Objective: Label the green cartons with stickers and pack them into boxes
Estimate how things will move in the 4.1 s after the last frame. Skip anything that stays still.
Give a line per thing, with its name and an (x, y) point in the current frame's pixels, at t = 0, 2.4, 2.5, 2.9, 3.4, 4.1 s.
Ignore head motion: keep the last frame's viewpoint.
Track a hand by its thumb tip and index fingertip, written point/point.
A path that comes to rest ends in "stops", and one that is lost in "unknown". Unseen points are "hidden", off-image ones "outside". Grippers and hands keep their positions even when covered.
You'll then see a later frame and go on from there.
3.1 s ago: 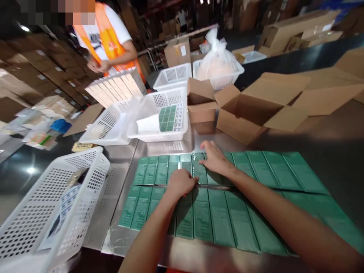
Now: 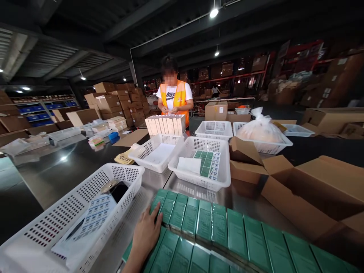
left hand: (158, 213)/(158, 203) (158, 214)/(157, 204) (158, 213)/(156, 203) (158, 214)/(155, 203) (191, 222)/(187, 201) (244, 234)/(240, 222)

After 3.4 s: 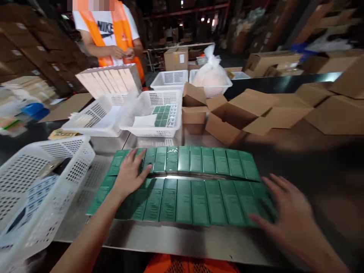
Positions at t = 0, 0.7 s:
left hand: (149, 164)/(144, 151) (191, 158)/(190, 152)
right hand: (240, 212)/(251, 178) (180, 228)/(180, 194)

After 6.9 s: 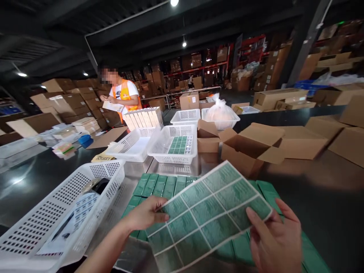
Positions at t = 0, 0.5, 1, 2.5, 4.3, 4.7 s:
green sticker sheet: (205, 216) (188, 232) (170, 215) (177, 242) (161, 246) outside
green label sticker: hidden hidden hidden (199, 222) outside (206, 225)
left hand: (170, 216)/(166, 222) (165, 197)/(176, 188) (165, 195)/(163, 191) (165, 219)/(167, 211) (153, 205)/(151, 214) (196, 238)/(194, 250)

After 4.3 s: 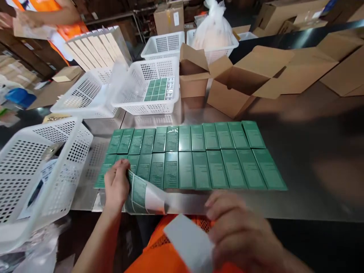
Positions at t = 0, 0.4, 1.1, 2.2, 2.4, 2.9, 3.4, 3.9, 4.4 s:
green sticker sheet: (142, 196) (162, 235) (172, 236) (170, 213) (169, 196) (166, 199) (159, 196) (182, 234) (190, 232)
green label sticker: (188, 241) (188, 172) (186, 173) (187, 169) stops
green label sticker: hidden hidden hidden hidden hidden (171, 193) (176, 245) (206, 175) (202, 174)
left hand: (127, 163)/(126, 173) (178, 183)/(176, 190) (181, 181)/(176, 194) (157, 165)/(151, 182) (143, 162)/(141, 182) (143, 163)/(144, 182) (144, 154)/(140, 172) (196, 183)/(192, 193) (197, 183)/(194, 194)
right hand: (199, 211)/(200, 201) (191, 159)/(192, 160) (186, 160)/(187, 162) (187, 178)/(193, 164) (175, 205)/(182, 186) (180, 191)/(179, 183) (212, 252)/(194, 256) (209, 162)/(209, 161) (205, 164)/(207, 151)

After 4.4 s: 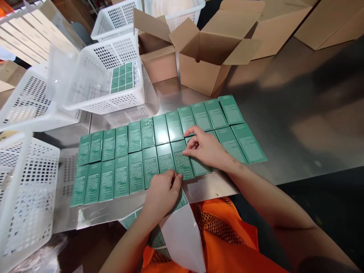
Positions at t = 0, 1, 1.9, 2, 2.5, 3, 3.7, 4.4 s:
green sticker sheet: (175, 227) (162, 218) (144, 200) (142, 200) (134, 193) (147, 194) (158, 184) (152, 194)
green label sticker: hidden hidden (139, 183) (138, 183) (137, 213) (154, 129) (161, 131) (161, 132)
left hand: (179, 175)/(177, 186) (152, 166)/(143, 189) (122, 162)/(142, 167) (125, 163)/(143, 165) (123, 161)/(126, 165) (153, 140)/(154, 149) (157, 138)/(157, 148) (150, 138)/(150, 150)
right hand: (184, 153)/(185, 138) (180, 148)/(182, 136) (163, 174)/(150, 171) (162, 173)/(147, 171) (161, 203)/(156, 211) (153, 121)/(162, 119) (160, 122)/(164, 123) (164, 118)/(162, 105)

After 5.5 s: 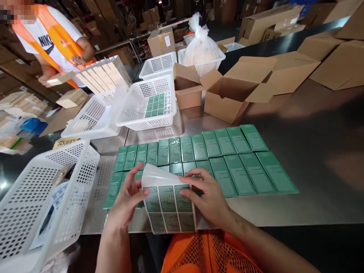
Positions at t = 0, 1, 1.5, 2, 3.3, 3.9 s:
green sticker sheet: (169, 201) (166, 200) (202, 247) (220, 247) (206, 237) (189, 199)
green label sticker: (183, 199) (200, 238) (224, 180) (225, 180) stops
left hand: (150, 183)/(142, 163) (153, 173)/(147, 176) (212, 185)/(211, 192) (222, 189)/(220, 202) (204, 177)/(200, 182) (179, 161)/(175, 170)
right hand: (182, 189)/(178, 178) (228, 250)/(220, 255) (223, 164)/(223, 164) (221, 168)/(224, 168) (233, 161)/(234, 161) (205, 174)/(201, 174)

